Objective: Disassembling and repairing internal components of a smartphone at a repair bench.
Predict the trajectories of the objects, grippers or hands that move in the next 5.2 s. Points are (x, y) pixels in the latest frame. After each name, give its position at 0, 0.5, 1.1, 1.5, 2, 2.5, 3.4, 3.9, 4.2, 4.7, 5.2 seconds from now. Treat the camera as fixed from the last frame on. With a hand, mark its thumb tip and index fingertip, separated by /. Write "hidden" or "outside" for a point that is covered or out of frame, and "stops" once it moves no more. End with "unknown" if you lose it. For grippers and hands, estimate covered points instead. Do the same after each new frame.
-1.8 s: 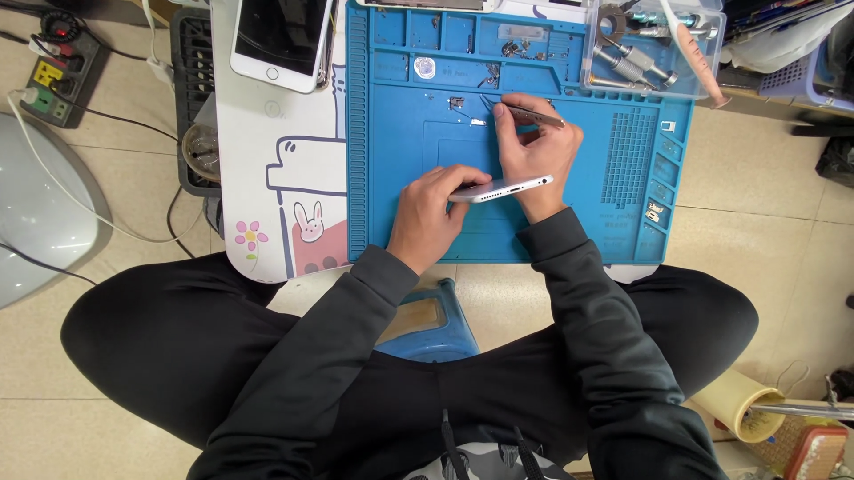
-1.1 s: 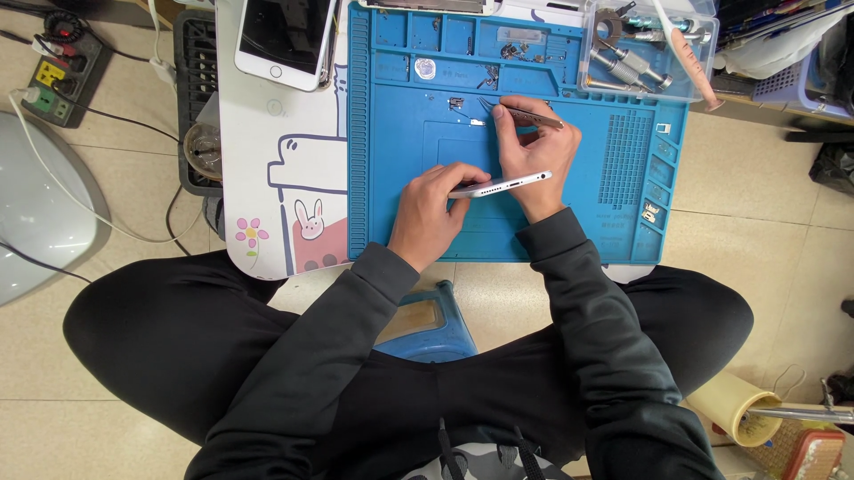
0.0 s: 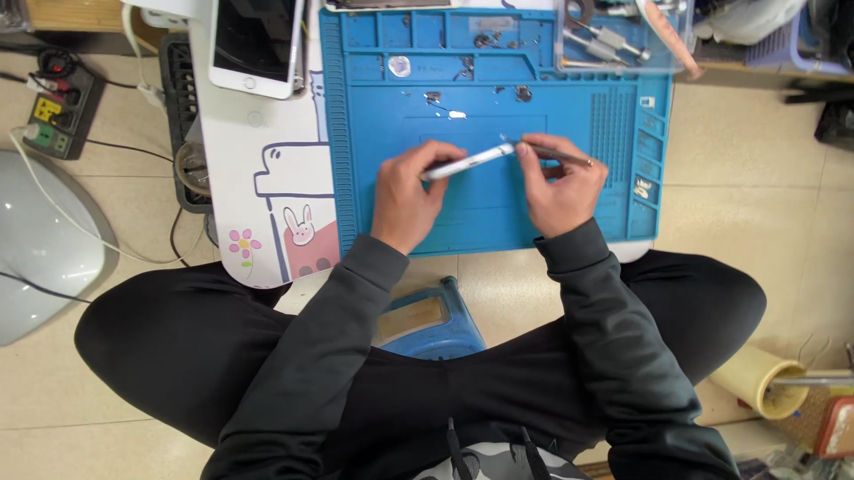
opened silver phone housing: (467, 163) (471, 140) (475, 143) (477, 146) stops
metal tweezers: (552, 153) (528, 188) (522, 187) (513, 194) (514, 189) (510, 188) stops
left hand: (447, 166)/(463, 158) (457, 164)/(449, 168) (456, 162)/(458, 155) (453, 162)/(456, 148) (451, 162)/(456, 149) (454, 168)/(454, 137) (453, 168)/(454, 137) (452, 163)/(454, 153) stops
right hand: (520, 144)/(521, 140) (507, 180)/(508, 172) (505, 178)/(499, 172) (497, 181)/(490, 177) (498, 176)/(491, 175) (499, 186)/(492, 174) (497, 184)/(491, 174) (495, 181)/(487, 177) (494, 178)/(488, 175) (494, 177)/(486, 174) (488, 177)/(481, 174)

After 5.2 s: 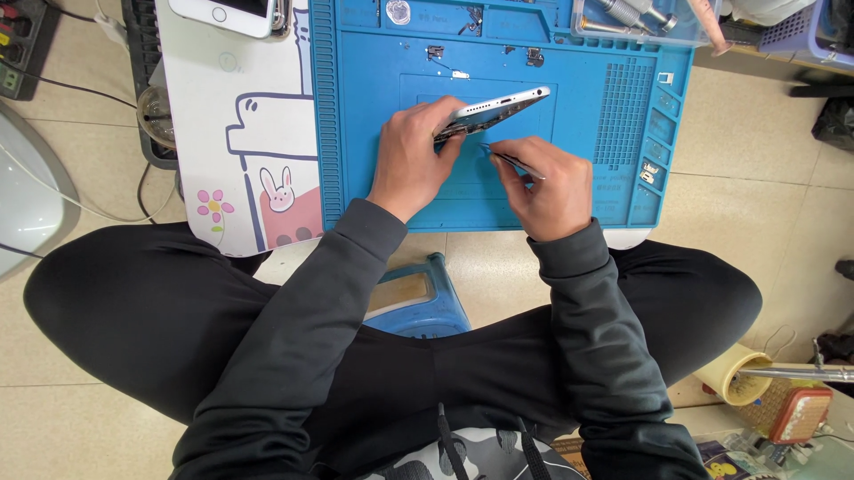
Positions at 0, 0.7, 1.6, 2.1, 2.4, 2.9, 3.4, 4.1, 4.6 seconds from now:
metal tweezers: (514, 163) (508, 163) (511, 161) (506, 152) (491, 144) (494, 143) (497, 146) (514, 151) (512, 149)

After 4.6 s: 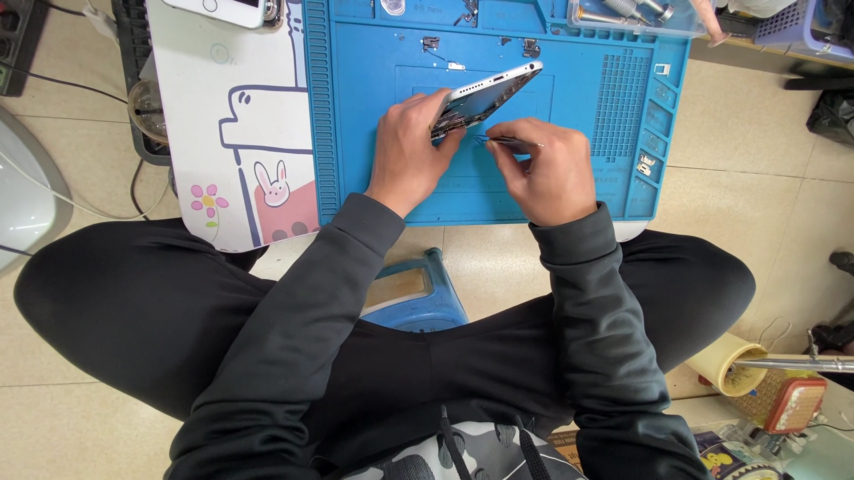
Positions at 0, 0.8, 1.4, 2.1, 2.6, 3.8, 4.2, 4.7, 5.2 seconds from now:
left hand: (455, 130)/(457, 113) (454, 133)/(455, 97) stops

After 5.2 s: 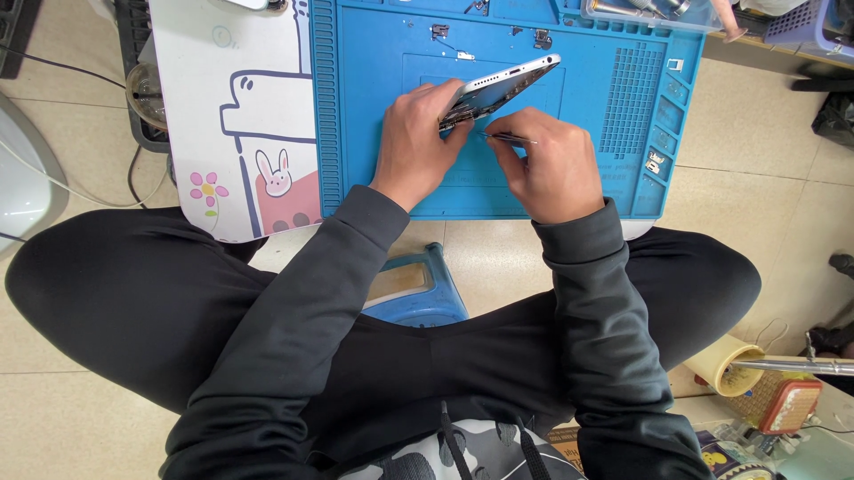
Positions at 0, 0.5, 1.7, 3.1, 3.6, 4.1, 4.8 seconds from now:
metal tweezers: (511, 139) (524, 135) stops
left hand: (462, 124)/(466, 94) (465, 119)/(467, 109) (457, 125)/(476, 109) stops
right hand: (497, 146)/(494, 133) (507, 134)/(501, 130) (502, 126)/(499, 120) stops

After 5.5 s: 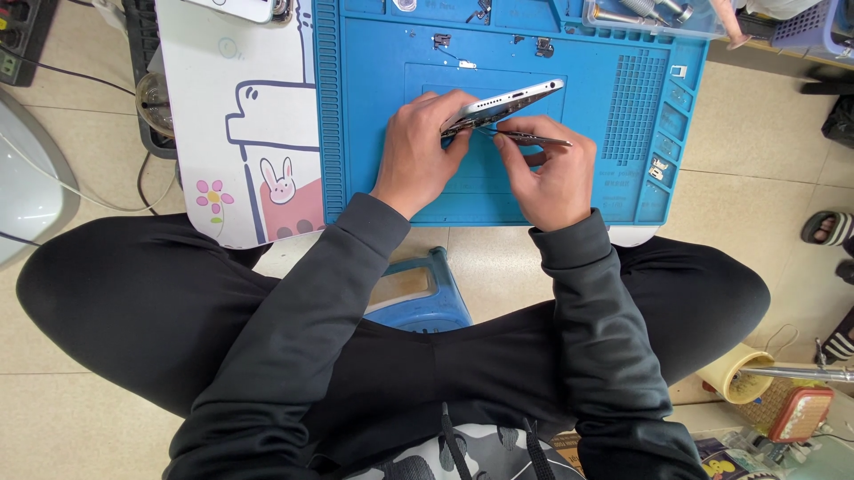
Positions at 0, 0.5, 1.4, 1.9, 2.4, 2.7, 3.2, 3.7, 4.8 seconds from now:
opened silver phone housing: (503, 105) (504, 106) (496, 105) (483, 107) (489, 110) (493, 110) (500, 103) (508, 103) (509, 102)
metal tweezers: (527, 136) (527, 135) (540, 167) stops
silver precision screwdriver: (667, 4) (667, 4) (667, 4) outside (729, 37) (571, 126) (558, 126) (548, 131) (540, 120)
left hand: (458, 131)/(476, 117) (459, 129)/(477, 117) (473, 121)/(479, 116) (475, 127)/(484, 102) (473, 130)/(482, 106) (470, 122)/(485, 113) stops
right hand: (500, 134)/(499, 128) (502, 133)/(499, 126) (594, 144)/(581, 129) outside (732, 47)/(755, 30) (561, 113)/(575, 88) (532, 131)/(582, 108) (536, 133)/(604, 120) (525, 121)/(588, 106)

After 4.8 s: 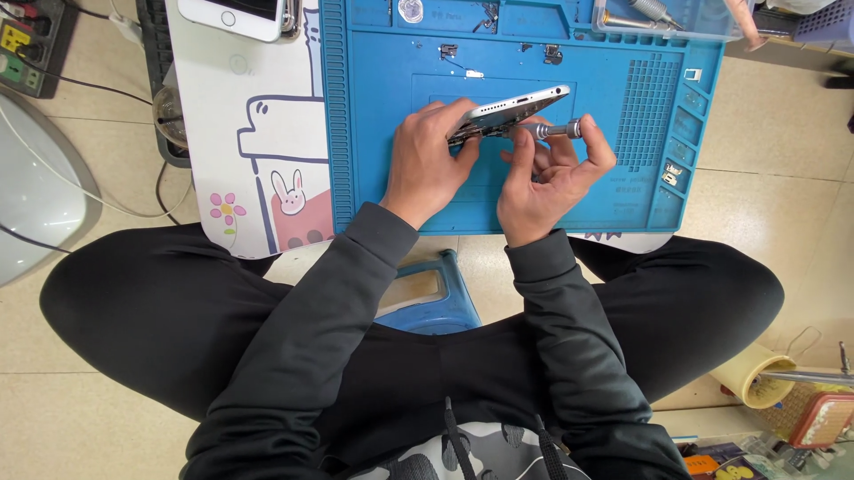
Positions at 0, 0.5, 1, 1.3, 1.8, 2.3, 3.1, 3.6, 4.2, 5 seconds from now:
silver precision screwdriver: (540, 131) (539, 131) (537, 129) (536, 130) (534, 130) (531, 131) (495, 134) (489, 131) (496, 130) (500, 125)
left hand: (467, 135)/(479, 127) (468, 139)/(476, 130) (469, 142)/(476, 110) (468, 143)/(475, 107) (466, 143)/(473, 106) (465, 143)/(473, 110) (462, 141)/(470, 118) (462, 133)/(453, 139) (467, 130)/(459, 138) (464, 134)/(473, 125)
right hand: (525, 132)/(589, 117) (524, 133)/(585, 119) (516, 135)/(575, 123) (514, 135)/(573, 123) (515, 133)/(571, 123) (512, 134)/(569, 124) (496, 130)/(509, 127) (506, 120)/(507, 116) (494, 121)/(500, 119) (501, 126)/(502, 126)

